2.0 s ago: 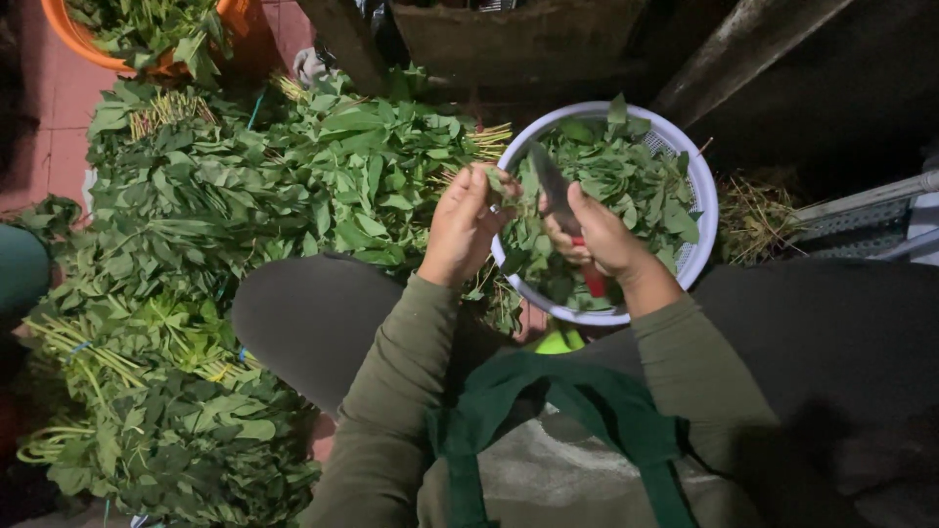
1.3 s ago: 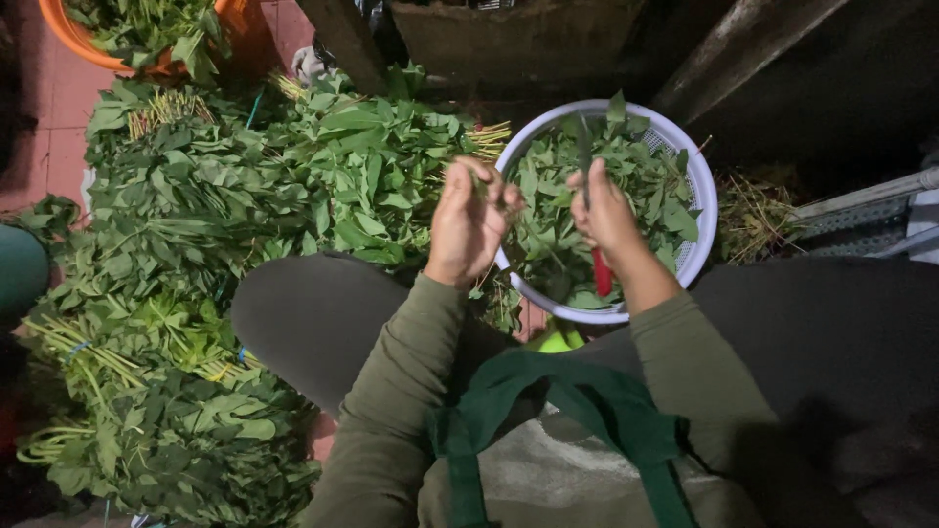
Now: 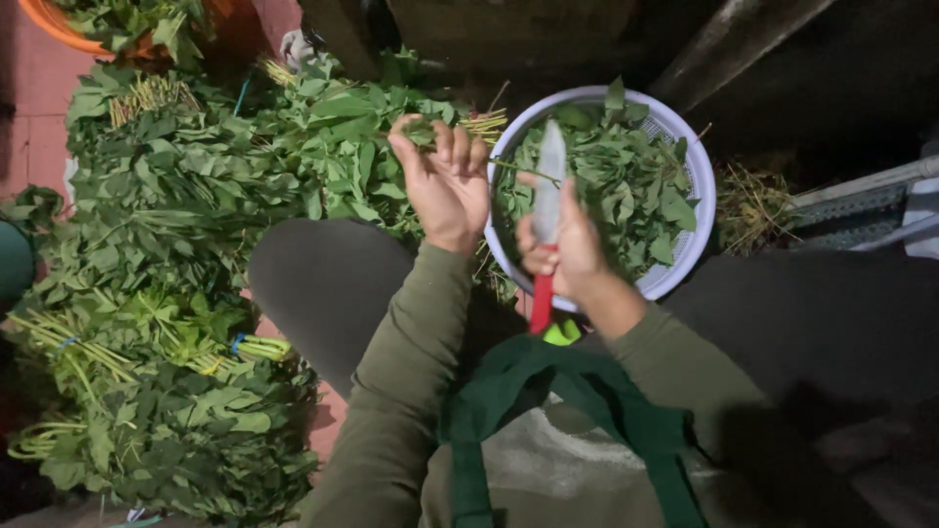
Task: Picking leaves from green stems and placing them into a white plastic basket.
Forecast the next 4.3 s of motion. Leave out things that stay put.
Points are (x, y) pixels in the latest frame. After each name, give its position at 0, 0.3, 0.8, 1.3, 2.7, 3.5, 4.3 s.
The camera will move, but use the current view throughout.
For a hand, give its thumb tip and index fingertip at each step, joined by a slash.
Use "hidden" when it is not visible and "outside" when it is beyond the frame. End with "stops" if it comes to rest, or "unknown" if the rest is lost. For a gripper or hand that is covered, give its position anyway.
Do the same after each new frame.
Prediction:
red-handled knife: (546, 227) (533, 236) (559, 238) (570, 207) (543, 180) hidden (592, 205)
small leafy stem: (477, 155) (448, 145) (438, 152) (533, 163) hidden hidden hidden
green stem with reddish branches: hidden hidden hidden hidden (452, 180) (358, 177) (458, 182)
left hand: (388, 135)/(417, 119) (407, 142)/(440, 130) (402, 146)/(438, 138) (533, 171)/(550, 151) (440, 211)/(436, 201) (326, 163)/(331, 156) (442, 189)/(447, 175)
right hand: (578, 180)/(530, 178) (547, 196)/(520, 227) (555, 181)/(539, 213) (546, 205)/(540, 187) (517, 168)/(515, 174) (495, 235)/(496, 200) (608, 151)/(562, 186)

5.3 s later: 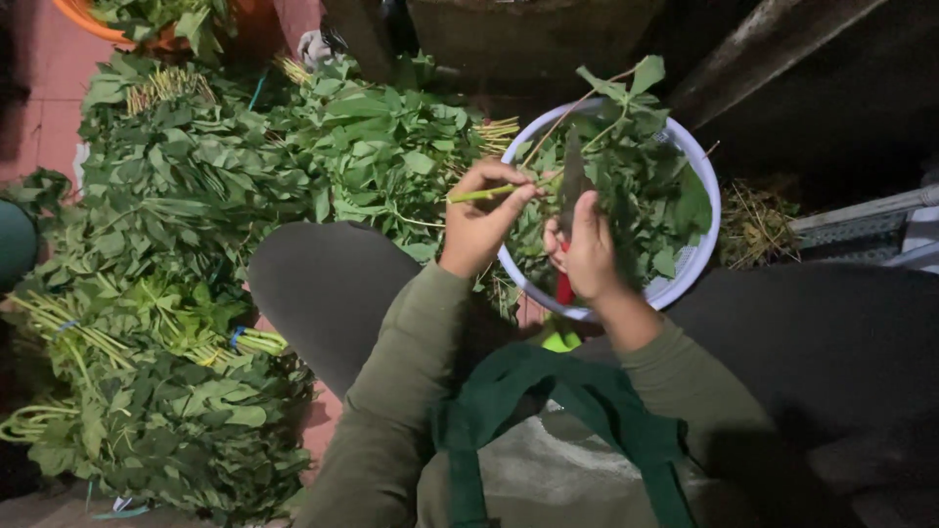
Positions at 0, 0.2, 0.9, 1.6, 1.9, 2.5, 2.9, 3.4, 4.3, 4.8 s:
red-handled knife: (569, 213) (574, 218) (634, 212) (639, 193) (570, 238) (640, 198) (616, 219) (600, 212) (569, 197) (606, 192)
green stem with reddish branches: (543, 179) (551, 183) (549, 195) (504, 201) (474, 160) (518, 173) (425, 132) (458, 152) (529, 198) (548, 230)
left hand: (529, 191)/(519, 181) (546, 212)/(543, 202) (534, 230)/(543, 221) (491, 206)/(482, 209) (464, 174)/(456, 173) (498, 194)/(513, 185) (403, 155)/(410, 144) (423, 176)/(435, 165) (513, 159)/(535, 158) (541, 191)/(548, 203)
right hand: (595, 196)/(551, 183) (597, 192)/(555, 219) (655, 163)/(617, 180) (658, 152)/(628, 171) (585, 191)/(534, 197) (658, 156)/(625, 182) (620, 171)/(613, 171) (552, 193)/(534, 211) (544, 216)/(549, 204) (569, 197)/(571, 192)

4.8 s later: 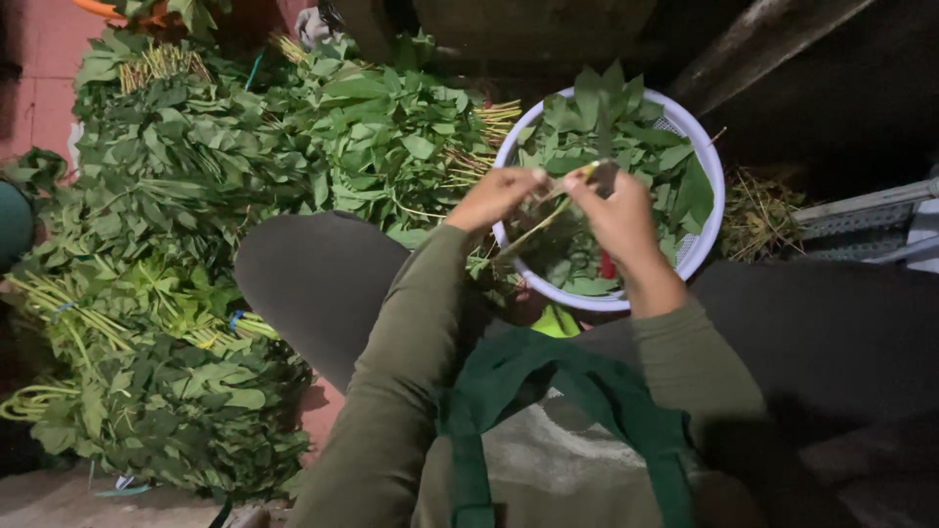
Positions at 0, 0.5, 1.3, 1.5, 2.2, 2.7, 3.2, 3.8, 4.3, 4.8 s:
red-handled knife: (606, 179) (722, 168) (594, 188) (595, 185) (629, 178) (649, 176) (591, 186) (602, 187) (612, 181) (633, 185)
long branched green stem: hidden hidden (471, 157) (489, 159) (507, 160) (480, 153) (548, 186) (531, 176) (510, 162) (539, 184)
left hand: (540, 177)/(547, 190) (453, 140)/(455, 130) (449, 138)/(462, 121) (466, 145)/(477, 125) (474, 148)/(482, 123) (460, 142)/(467, 124) (530, 178)/(538, 161) (499, 170)/(509, 153) (465, 157)/(478, 135) (505, 176)/(518, 161)
right hand: (569, 184)/(570, 179) (758, 167)/(726, 136) (563, 182)/(559, 159) (570, 177)/(558, 163) (644, 141)/(610, 173) (671, 138)/(626, 162) (617, 173)/(561, 196) (634, 160)/(583, 159) (640, 160)/(600, 176) (663, 145)/(624, 179)

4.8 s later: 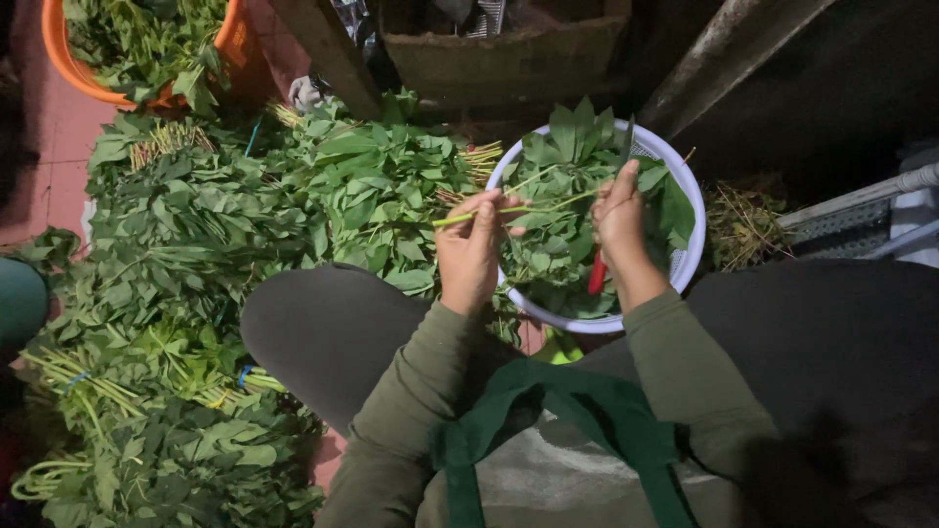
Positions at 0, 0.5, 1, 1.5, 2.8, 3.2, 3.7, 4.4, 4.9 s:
red-handled knife: (613, 202) (597, 202) (599, 208) (560, 282) (545, 236) (835, 218) (670, 185) (624, 190) (578, 206)
long branched green stem: (521, 210) (494, 205) (461, 188) (448, 169) (508, 245) hidden hidden hidden hidden
short leafy sprig: hidden hidden hidden hidden hidden hidden (504, 202) (554, 205) (552, 216)
left hand: (485, 206)/(496, 191) (453, 202)/(463, 186) (421, 197)/(433, 182) (394, 191)/(401, 170) (500, 198)/(520, 184) (483, 265)/(466, 248) (483, 220)/(471, 230) (514, 226)/(509, 209) (531, 221)/(532, 214)
right hand: (636, 162)/(604, 197) (634, 169)/(587, 154) (617, 170)/(585, 185) (546, 212)/(527, 244) (510, 251)/(512, 239) (918, 240)/(882, 208) (618, 189)/(622, 179) (586, 192)/(594, 181) (559, 229)/(545, 204)

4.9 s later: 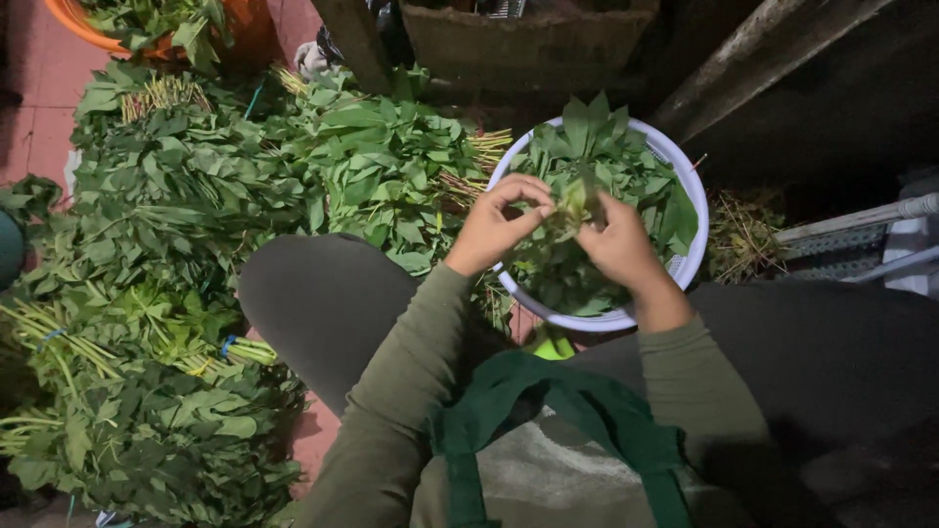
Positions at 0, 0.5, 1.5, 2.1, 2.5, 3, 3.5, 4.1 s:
red-handled knife: (594, 202) (601, 205) (580, 207) hidden hidden hidden (564, 226) (582, 199)
short leafy sprig: (568, 210) (567, 206) (530, 185) (541, 209) (544, 210) (544, 223) (534, 198) (555, 212)
left hand: (547, 212)/(548, 205) (542, 210)/(545, 201) (512, 186)/(505, 184) (536, 201)/(534, 207) (546, 211)/(540, 208) (552, 237)/(545, 226) (520, 195)/(510, 193) (543, 215)/(532, 210)
right hand: (573, 224)/(562, 197) (565, 218)/(568, 203) (548, 219)/(547, 209) (551, 214)/(552, 194) (561, 209)/(562, 203) (561, 207)/(560, 210) (578, 196)/(540, 200) (586, 186)/(576, 202)

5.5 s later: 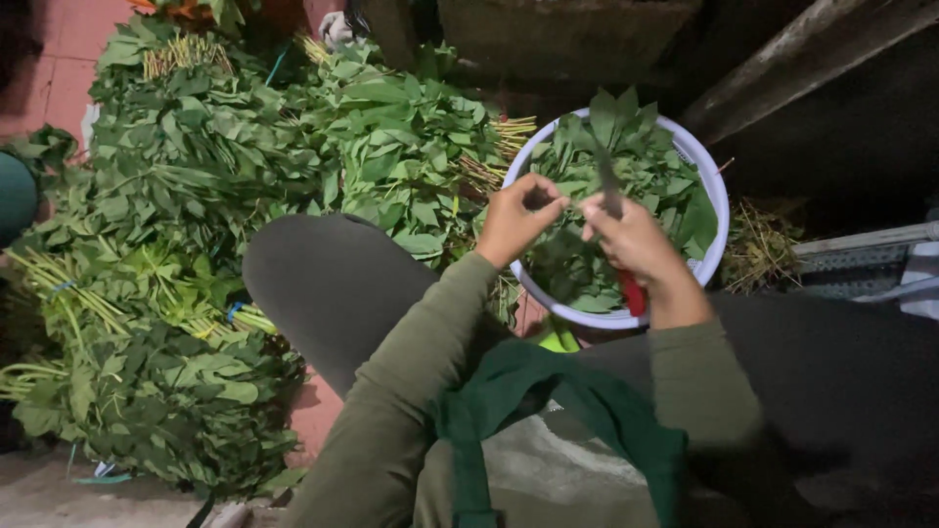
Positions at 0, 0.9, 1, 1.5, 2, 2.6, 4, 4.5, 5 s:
red-handled knife: (613, 213) (715, 193) (719, 189) (699, 192) (653, 195) (617, 203) (632, 203) (632, 212) (626, 219)
thin reddish leafy stem: hidden hidden hidden hidden (406, 144) (484, 177) (596, 180) (601, 166) (539, 108)
left hand: (563, 202)/(555, 195) (453, 173)/(455, 150) (454, 175)/(462, 165) (426, 145)/(419, 137) (397, 113)/(385, 116) (459, 129)/(467, 121) (562, 175)/(569, 166) (559, 161)/(565, 149) (500, 123)/(500, 112)
right hand: (596, 201)/(583, 197) (741, 176)/(709, 154) (745, 166)/(713, 159) (727, 170)/(687, 157) (653, 175)/(623, 166) (610, 183)/(589, 156) (667, 167)/(626, 189) (662, 179)/(626, 225) (666, 186)/(603, 180)

